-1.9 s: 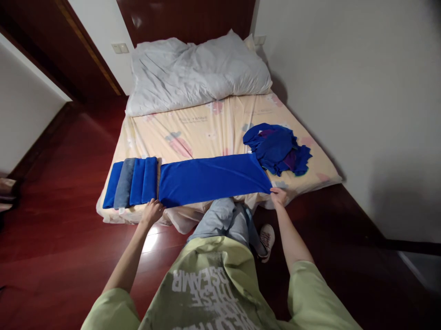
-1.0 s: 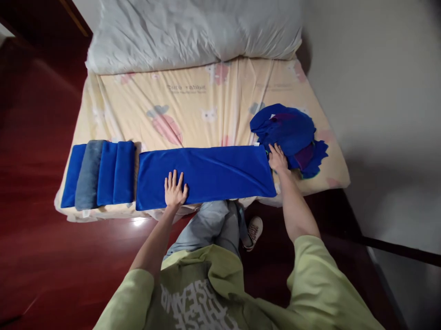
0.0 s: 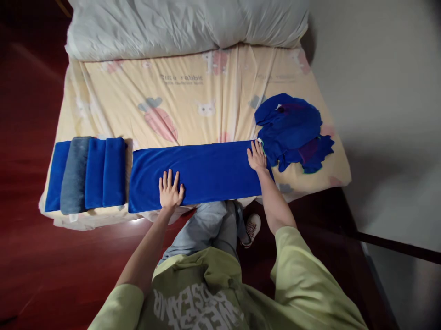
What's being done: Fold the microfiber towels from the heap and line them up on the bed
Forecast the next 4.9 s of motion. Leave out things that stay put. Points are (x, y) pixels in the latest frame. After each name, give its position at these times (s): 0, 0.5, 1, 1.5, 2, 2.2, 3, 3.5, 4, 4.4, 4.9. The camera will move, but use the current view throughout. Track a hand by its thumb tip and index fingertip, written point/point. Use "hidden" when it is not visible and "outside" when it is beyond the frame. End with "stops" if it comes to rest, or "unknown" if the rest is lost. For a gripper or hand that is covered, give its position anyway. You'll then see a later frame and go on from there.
left hand: (182, 185)/(179, 172) (182, 185)/(179, 172) (183, 185)/(179, 172) (145, 149)/(147, 147) (157, 156)/(150, 146) (160, 159)/(151, 149) (158, 173)/(149, 164) (169, 209)/(169, 194) (206, 236)/(207, 224) (206, 239)/(207, 222) (206, 240)/(209, 222)
right hand: (249, 150)/(252, 141) (263, 139)/(265, 132) (260, 135)/(261, 128) (252, 141)/(250, 138) (250, 145)/(252, 138) (253, 143)/(258, 136) (256, 167)/(260, 158) (233, 193)/(236, 182) (210, 228)/(209, 218) (211, 215)/(211, 214) unknown

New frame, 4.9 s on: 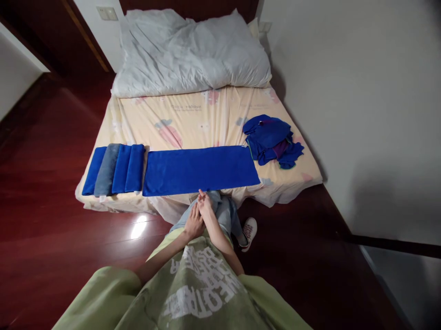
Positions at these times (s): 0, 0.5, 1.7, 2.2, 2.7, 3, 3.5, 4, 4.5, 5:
blue microfiber towel: (201, 170) (201, 170) (201, 170) (202, 171) (202, 169) (204, 168) (207, 140) (194, 140) (188, 171) (185, 158)
left hand: (203, 221)/(206, 207) (202, 222)/(205, 209) (203, 150)/(202, 149) (202, 149)/(204, 148) (203, 145)/(204, 145) (202, 141)/(204, 140) (170, 97)/(167, 96) (134, 99)/(133, 92) (111, 164)/(116, 156) (140, 135)/(139, 131)

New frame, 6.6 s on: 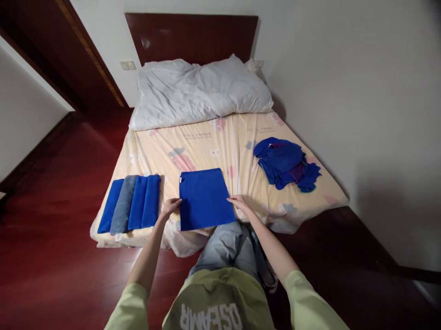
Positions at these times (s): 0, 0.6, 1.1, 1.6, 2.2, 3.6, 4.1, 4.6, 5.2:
left hand: (184, 199)/(182, 201) (180, 177)/(181, 176) (179, 173)/(180, 172) (196, 205)/(194, 194) (190, 233)/(187, 219) (184, 230)/(182, 220) (181, 224)/(186, 218) (181, 219)/(184, 216) (181, 214)/(182, 216)
right hand: (225, 198)/(228, 202) (220, 176)/(220, 178) (222, 173)/(221, 175) (214, 201)/(214, 190) (221, 216)/(218, 205) (239, 221)/(236, 212) (236, 216)/(230, 212) (235, 214)/(230, 208) (235, 208)/(234, 210)

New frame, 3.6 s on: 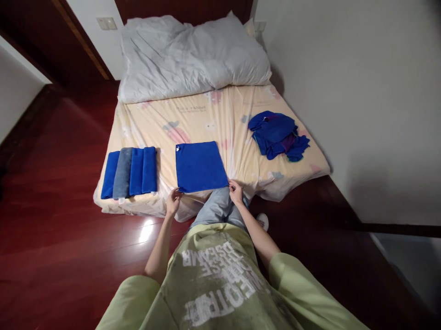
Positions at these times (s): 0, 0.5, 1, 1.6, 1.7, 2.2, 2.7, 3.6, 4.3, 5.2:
left hand: (181, 195)/(179, 187) (178, 190)/(182, 185) (178, 186)/(181, 183) (177, 181)/(179, 183) (178, 181)/(179, 183) (178, 180)/(179, 182) (178, 180)/(179, 183) (188, 186)/(190, 177) (181, 184)/(187, 176) (175, 194)/(183, 186)
right hand: (231, 187)/(228, 180) (229, 182)/(223, 179) (228, 181)/(223, 176) (228, 175)/(227, 177) (227, 175)/(227, 177) (226, 172)/(225, 176) (225, 172)/(225, 176) (219, 182)/(216, 174) (221, 177)/(215, 172) (228, 186)/(220, 179)

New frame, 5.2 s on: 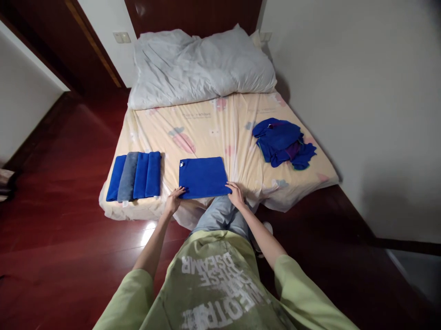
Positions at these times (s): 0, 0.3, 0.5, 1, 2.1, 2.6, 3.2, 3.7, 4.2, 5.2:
left hand: (178, 199)/(186, 191) (178, 195)/(185, 190) (179, 194)/(183, 189) (180, 188)/(180, 190) (179, 186)/(178, 188) (186, 193)/(188, 185) (180, 191)/(187, 182) (176, 197)/(181, 188) (178, 189)/(178, 190) (179, 189)/(178, 190)
right hand: (231, 193)/(223, 185) (231, 191)/(225, 186) (229, 189)/(226, 186) (229, 184)/(230, 187) (227, 183)/(228, 183) (223, 188)/(219, 179) (226, 187)/(218, 180) (227, 191)/(223, 184) (225, 184)/(226, 185) (224, 185)/(228, 185)

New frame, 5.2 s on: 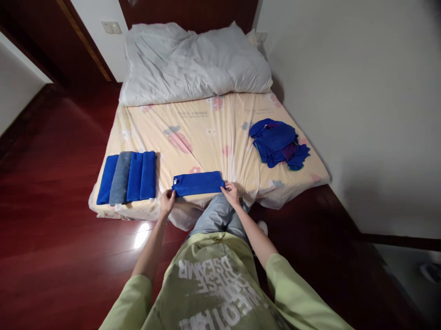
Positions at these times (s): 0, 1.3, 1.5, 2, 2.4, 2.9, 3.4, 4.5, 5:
blue microfiber towel: (198, 183) (198, 184) (198, 183) (198, 186) (197, 185) (198, 185) (200, 185) (153, 186) (130, 178)
left hand: (175, 191)/(174, 192) (176, 198)/(179, 186) (173, 197)/(179, 186) (173, 188)/(172, 185) (172, 185)/(173, 185) (173, 186)/(172, 187) (185, 192)/(187, 183) (146, 217)/(151, 206) (135, 204)/(136, 192)
right hand: (222, 187)/(225, 186) (223, 192)/(217, 182) (225, 190)/(219, 182) (222, 184)/(223, 186) (222, 183)/(222, 185) (221, 183)/(222, 183) (221, 182)/(225, 184) (163, 162)/(167, 159) (161, 183)/(166, 180)

